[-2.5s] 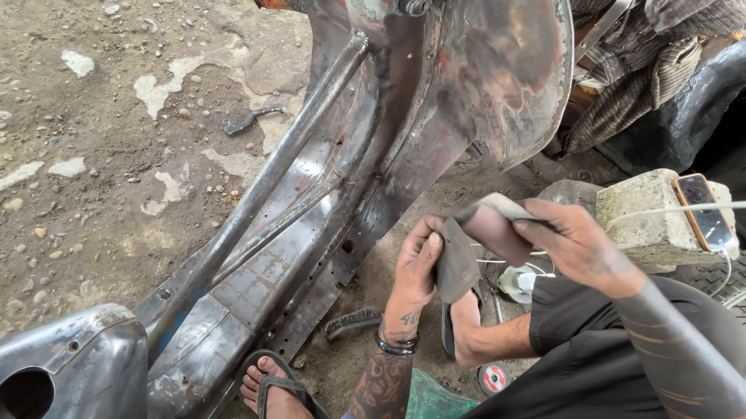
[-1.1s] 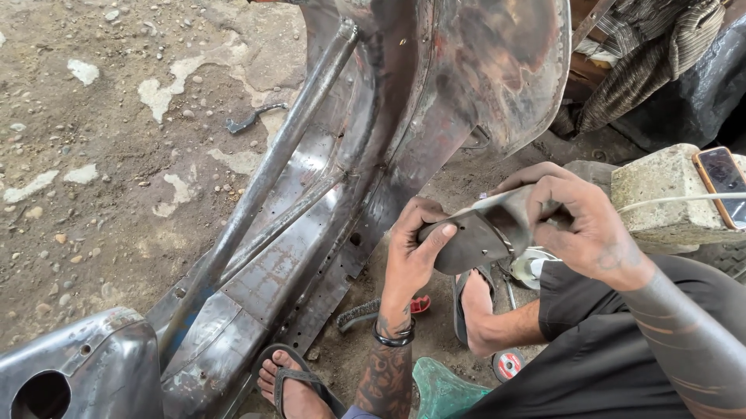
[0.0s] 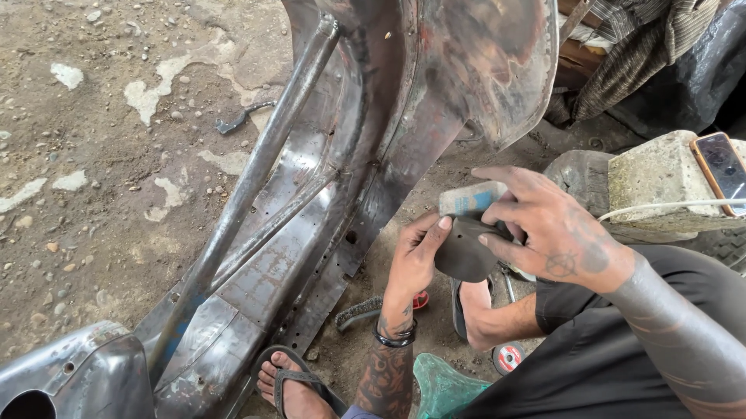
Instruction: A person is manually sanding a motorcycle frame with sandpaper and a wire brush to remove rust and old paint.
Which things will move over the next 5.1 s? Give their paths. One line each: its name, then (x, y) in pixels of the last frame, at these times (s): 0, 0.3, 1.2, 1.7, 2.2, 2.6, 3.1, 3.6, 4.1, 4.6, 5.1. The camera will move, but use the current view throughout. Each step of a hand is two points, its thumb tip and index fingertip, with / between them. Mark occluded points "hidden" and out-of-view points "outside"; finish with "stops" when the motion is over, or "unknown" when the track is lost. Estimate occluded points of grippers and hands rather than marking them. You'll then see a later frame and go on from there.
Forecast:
reddish-brown sandpaper sheet: (472, 199) (425, 184) (393, 188) (383, 192) (430, 207) (457, 211) (454, 191) (426, 216) (406, 185) (472, 140) (478, 150)
dark grey rubber backing pad: (469, 249) (479, 213) (450, 238) (464, 218) (483, 209) (444, 239) (428, 213) (390, 205) (381, 195) hidden hidden
left hand: (448, 219)/(445, 245) (408, 207)/(424, 217) (392, 206)/(380, 188) (382, 210)/(371, 192) (421, 223)/(430, 216) (442, 227)/(453, 242) (452, 232)/(454, 194) (398, 216)/(410, 189) (400, 196)/(400, 172) (457, 138)/(424, 133) (462, 193)/(476, 139)
right hand: (481, 238)/(499, 233) (502, 209)/(515, 194) (479, 233)/(466, 222) (496, 218)/(491, 197) (496, 214)/(503, 188) (482, 226)/(480, 171) (478, 208)/(483, 177) (461, 236)/(426, 218) (447, 248)/(423, 216) (502, 248)/(470, 210) (510, 173)/(483, 163)

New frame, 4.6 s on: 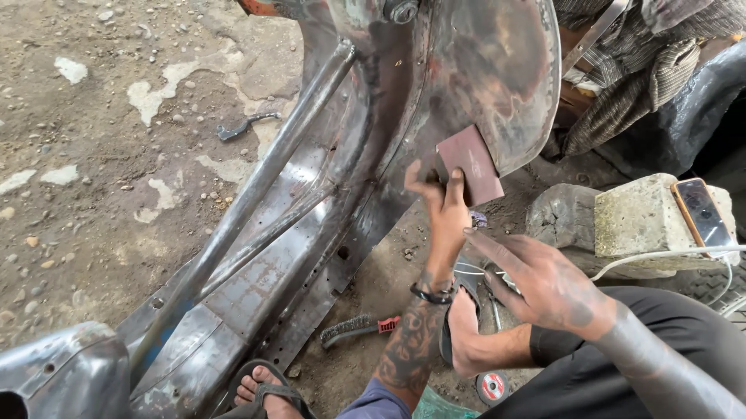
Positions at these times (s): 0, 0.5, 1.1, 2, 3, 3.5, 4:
reddish-brown sandpaper sheet: (470, 166) (476, 177) (437, 168) (474, 165) (487, 156) (466, 138) (518, 169)
left hand: (456, 164)/(425, 156) (459, 217)/(474, 166) (441, 183)/(438, 173) (481, 192)/(467, 154) (485, 172)/(484, 140) (467, 161)/(462, 122) (500, 198)/(517, 163)
right hand: (494, 272)/(466, 234) (505, 201)/(480, 190) (494, 215)/(513, 160) (599, 179)/(644, 127) (583, 190)/(616, 135) (573, 188)/(599, 133) (567, 199)/(591, 144)

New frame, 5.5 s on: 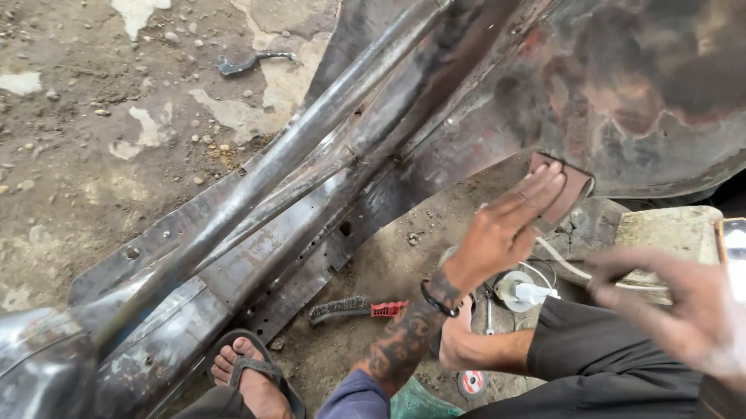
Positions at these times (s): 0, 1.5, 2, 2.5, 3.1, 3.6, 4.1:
reddish-brown sandpaper sheet: (559, 189) (528, 158) (493, 141) (548, 172) (532, 154) (527, 153) (535, 146)
left hand: (528, 213)/(556, 185) (519, 178)/(524, 140) (485, 156)/(507, 121) (544, 197)/(545, 149) (529, 174)/(528, 131) (523, 173)/(525, 130) (532, 168)/(527, 124)

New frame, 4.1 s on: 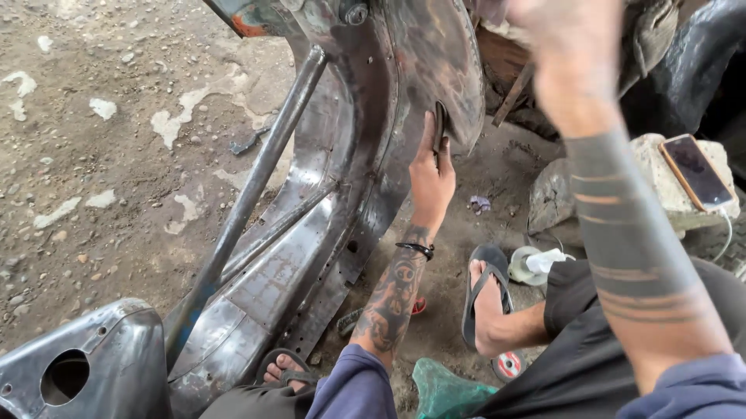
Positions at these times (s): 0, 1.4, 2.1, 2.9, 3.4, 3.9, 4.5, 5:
reddish-brown sandpaper sheet: (439, 127) (440, 135) (446, 137) (451, 141) (476, 163) (442, 136) (477, 163) (460, 134)
left hand: (445, 143)/(426, 113) (444, 154)/(430, 121) (450, 164)/(434, 123) (453, 162)/(444, 126) (465, 197)/(466, 155) (447, 156)/(435, 123) (467, 197)/(465, 158) (460, 158)/(450, 122)
right hand: (516, 16)/outside (437, 51)/outside (438, 57)/outside (433, 57)/outside (445, 67)/(436, 13) (452, 60)/(463, 5) (447, 63)/(449, 4) (468, 43)/outside

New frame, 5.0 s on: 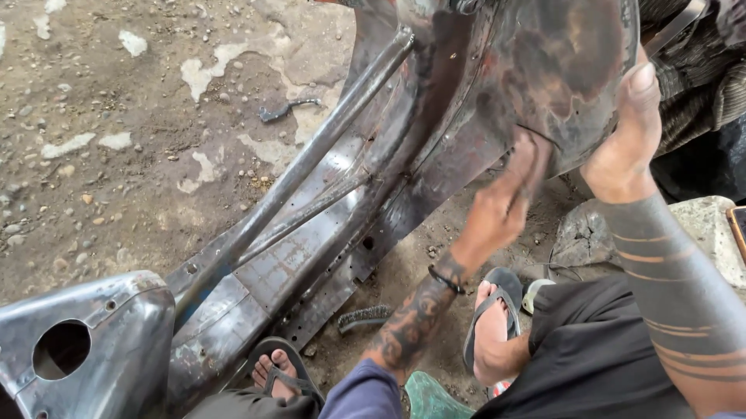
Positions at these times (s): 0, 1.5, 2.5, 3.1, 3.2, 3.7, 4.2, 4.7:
reddish-brown sandpaper sheet: (535, 159) (563, 215) (480, 226) (521, 297) (482, 263) (451, 219) (451, 242) (428, 237)
left hand: (525, 183)/(531, 145) (550, 240)/(560, 196) (479, 242)/(483, 213) (498, 299)/(528, 285) (481, 280)/(504, 263) (446, 233)/(443, 244) (444, 261)/(452, 260) (421, 256)/(428, 249)
right hand: (645, 72)/(588, 1) (641, 67)/outside (623, 77)/(630, 32) (610, 96)/(618, 28) (584, 106)/(619, 64) (607, 122)/(592, 137) (527, 179)/(518, 182) (522, 200)/(513, 206)

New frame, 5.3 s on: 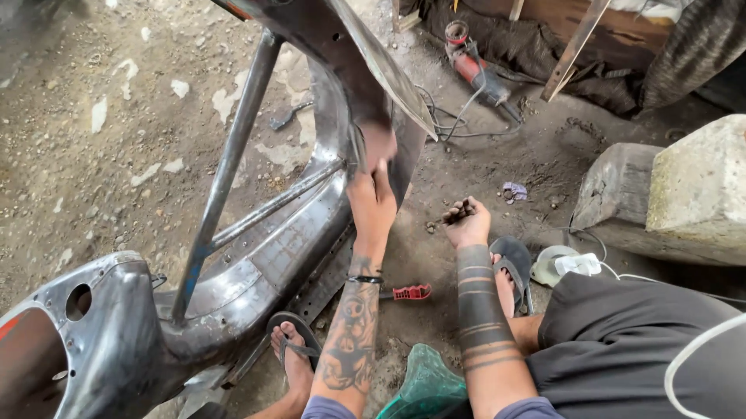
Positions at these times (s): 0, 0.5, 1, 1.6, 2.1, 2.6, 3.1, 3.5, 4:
reddish-brown sandpaper sheet: (374, 145) (392, 132) (370, 115) (418, 110) (381, 99) (398, 103) (359, 167) (352, 169) (366, 94)
left hand: (389, 169)/(392, 191) (400, 155)/(403, 163) (388, 154)/(381, 136) (412, 158)/(411, 113) (376, 145)/(356, 95) (383, 154)/(377, 119) (346, 180)/(351, 169) (361, 168)/(365, 175) (374, 113)/(378, 94)
right hand: (468, 198)/(464, 203) (464, 210)/(461, 213) (477, 214)/(473, 217) (481, 223)/(480, 226) (479, 219)/(478, 224) (486, 220)/(484, 225) (440, 184)/(422, 180) (356, 189)/(360, 189) (454, 122)/(455, 108)

